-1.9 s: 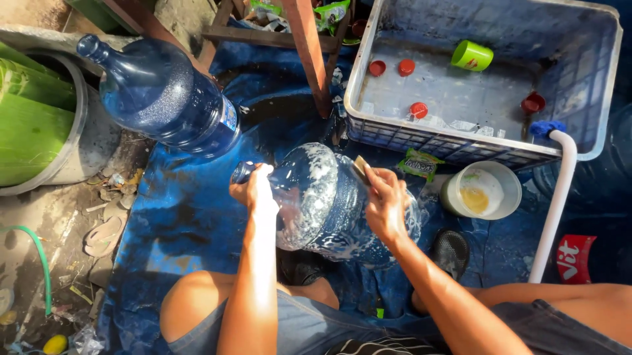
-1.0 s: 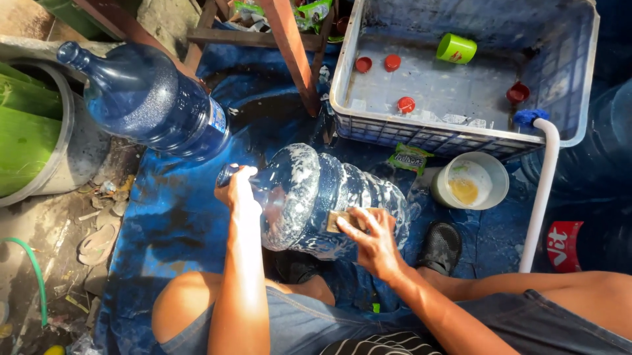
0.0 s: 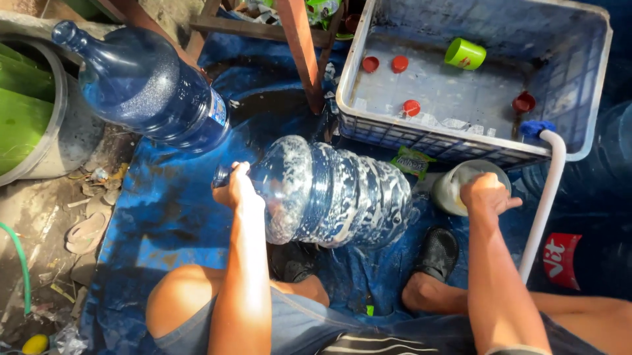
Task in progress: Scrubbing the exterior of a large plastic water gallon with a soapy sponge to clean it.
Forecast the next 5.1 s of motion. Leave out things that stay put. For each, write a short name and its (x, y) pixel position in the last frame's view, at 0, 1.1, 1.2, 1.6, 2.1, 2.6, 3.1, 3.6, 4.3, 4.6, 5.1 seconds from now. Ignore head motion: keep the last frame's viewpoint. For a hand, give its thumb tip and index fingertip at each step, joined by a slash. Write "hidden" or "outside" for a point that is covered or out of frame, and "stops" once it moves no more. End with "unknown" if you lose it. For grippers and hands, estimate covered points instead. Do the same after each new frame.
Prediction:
soapy blue water gallon: (328, 194) (328, 191) (329, 194) (325, 192) (324, 193) (324, 197) (323, 206) (324, 203) (324, 210) (330, 213) (338, 192)
small brown scrubber: (468, 180) (470, 173) (426, 192) (351, 162) (345, 210) (348, 211) (353, 195) (368, 180) (368, 187) (462, 177) (465, 190)
left hand: (241, 165)/(227, 168) (241, 170)/(223, 180) (242, 170)/(223, 183) (240, 173)/(219, 185) (235, 178)/(222, 188) (242, 177)/(222, 183) (248, 174)/(229, 173) (255, 164)/(241, 160) (256, 162)/(232, 163) (258, 155)/(244, 162) (271, 174)/(250, 159)
right hand: (471, 187)/(474, 184) (471, 171)/(464, 173) (436, 183)/(429, 175) (339, 171)/(356, 152) (338, 221)/(350, 197) (338, 223)/(345, 200) (353, 210)/(350, 186) (368, 198)/(360, 177) (375, 204)/(361, 191) (463, 188)/(460, 177) (465, 193)/(465, 191)

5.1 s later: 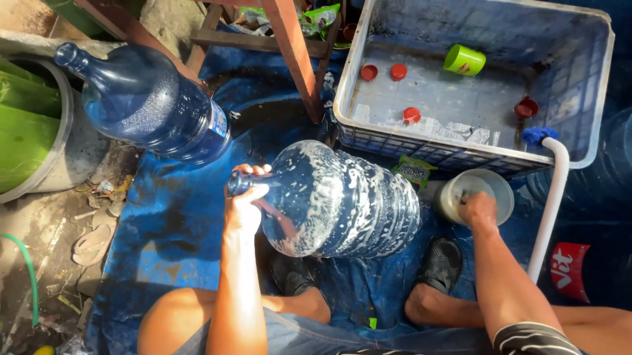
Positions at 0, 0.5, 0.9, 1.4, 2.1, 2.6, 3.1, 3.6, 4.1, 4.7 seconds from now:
soapy blue water gallon: (336, 203) (325, 203) (320, 203) (319, 204) (323, 215) (324, 204) (324, 203) (323, 208) (323, 215) (319, 220)
small brown scrubber: (466, 199) (432, 188) (347, 179) (344, 163) (352, 174) (345, 205) (389, 199) (459, 194) (429, 195) (372, 212)
left hand: (270, 186)/(249, 172) (247, 176)/(229, 181) (244, 177)/(225, 183) (250, 174)/(228, 180) (262, 172)/(245, 166) (250, 172)/(232, 175) (243, 179)/(228, 184) (248, 176)/(230, 178) (242, 182)/(227, 183) (244, 185)/(224, 192)
right hand: (466, 202)/(466, 200) (439, 192)/(450, 187) (337, 198)/(344, 186) (351, 180)/(347, 165) (370, 193)/(352, 169) (360, 221)/(348, 201) (401, 230)/(390, 209) (459, 203)/(467, 202) (440, 195)/(444, 192) (363, 227)/(371, 213)

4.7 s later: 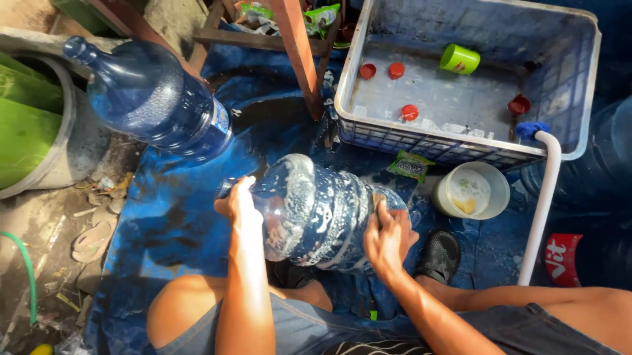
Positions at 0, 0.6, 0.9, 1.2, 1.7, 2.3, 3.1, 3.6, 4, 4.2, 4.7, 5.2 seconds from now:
soapy blue water gallon: (326, 214) (327, 216) (328, 207) (331, 206) (326, 206) (321, 213) (316, 217) (315, 215) (317, 213) (323, 219) (316, 202) (332, 198)
small brown scrubber: (378, 204) (380, 202) (394, 198) (395, 192) (389, 194) (392, 198) (392, 201) (389, 197) (387, 195) (386, 199) (393, 198) (387, 190)
left hand: (251, 180)/(231, 188) (257, 180)/(238, 183) (274, 185)/(253, 174) (273, 181)/(252, 170) (252, 166)/(236, 173) (240, 180)/(228, 191) (239, 182)/(231, 185) (236, 182)/(229, 185) (234, 185)/(228, 195) (244, 185)/(236, 190) (247, 173)/(238, 176) (261, 179)/(245, 184)
right hand: (369, 219)/(377, 205) (376, 215)/(382, 200) (391, 211)/(397, 198) (393, 203)/(399, 189) (387, 206)/(392, 189) (387, 210)/(393, 196) (388, 212)/(393, 198) (388, 210)/(392, 196) (386, 214)/(391, 201) (384, 213)/(390, 198) (387, 211)/(393, 199) (384, 208)/(386, 195)

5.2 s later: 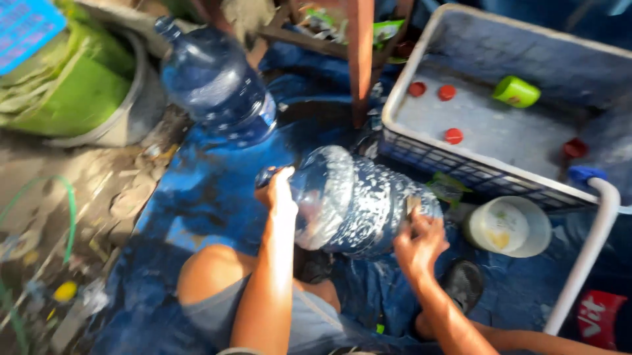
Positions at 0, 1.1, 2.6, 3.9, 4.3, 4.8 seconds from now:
soapy blue water gallon: (355, 203) (338, 213) (346, 197) (341, 201) (340, 207) (334, 217)
small brown scrubber: (412, 207) (391, 214) (395, 212) (396, 200) (388, 198) (394, 222)
left hand: (290, 168)/(274, 170) (260, 179)/(257, 184) (272, 163)/(257, 165) (278, 158)/(259, 159) (278, 160)/(262, 156) (287, 154)/(272, 147)
right hand: (405, 225)/(410, 213) (385, 234)/(392, 220) (384, 228)/(397, 204) (397, 219)/(400, 200) (391, 219)/(388, 200) (398, 237)/(395, 217)

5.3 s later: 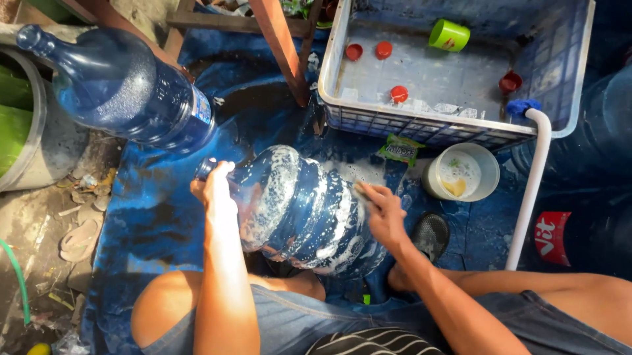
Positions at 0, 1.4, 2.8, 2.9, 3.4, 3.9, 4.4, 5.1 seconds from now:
soapy blue water gallon: (303, 211) (305, 192) (307, 196) (310, 194) (315, 193) (306, 193) (304, 186) (312, 194)
small brown scrubber: (361, 190) (361, 175) (347, 190) (355, 204) (459, 166) (450, 157) (374, 202) (372, 164)
left hand: (229, 163)/(213, 166) (217, 175)/(199, 183) (226, 168)/(209, 170) (225, 168)/(208, 171) (232, 182)/(211, 173) (217, 177)/(201, 180) (210, 182)/(212, 185) (232, 170)/(216, 173)
right hand: (367, 203)/(359, 185) (362, 191)/(367, 173) (366, 208)/(352, 185) (374, 220)/(354, 198) (465, 169)/(468, 169) (448, 171)/(447, 164) (368, 213)/(373, 193) (365, 182)/(366, 165)

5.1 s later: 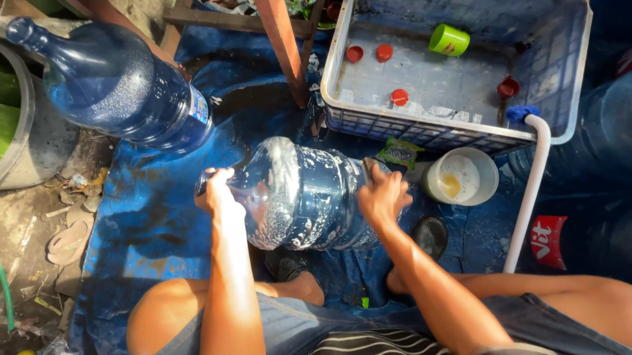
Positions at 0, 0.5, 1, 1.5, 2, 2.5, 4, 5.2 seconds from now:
soapy blue water gallon: (311, 197) (334, 198) (385, 200) (359, 200) (347, 207) (356, 200) (346, 200) (324, 211)
small brown scrubber: (372, 169) (447, 173) (480, 145) (432, 144) (368, 217) (394, 159) (469, 188) (463, 194)
left hand: (230, 172)/(213, 174) (214, 181)/(199, 176) (272, 189)/(273, 192) (268, 162)/(280, 148) (291, 182)/(299, 144) (299, 183)/(303, 148) (295, 179)/(299, 144) (331, 198)/(314, 149)
right hand: (366, 187)/(366, 170) (457, 180)/(458, 165) (493, 158)/(481, 144) (440, 163)/(441, 135) (388, 260)/(360, 213) (405, 195)/(379, 161) (484, 195)/(472, 183) (476, 203)/(457, 193)

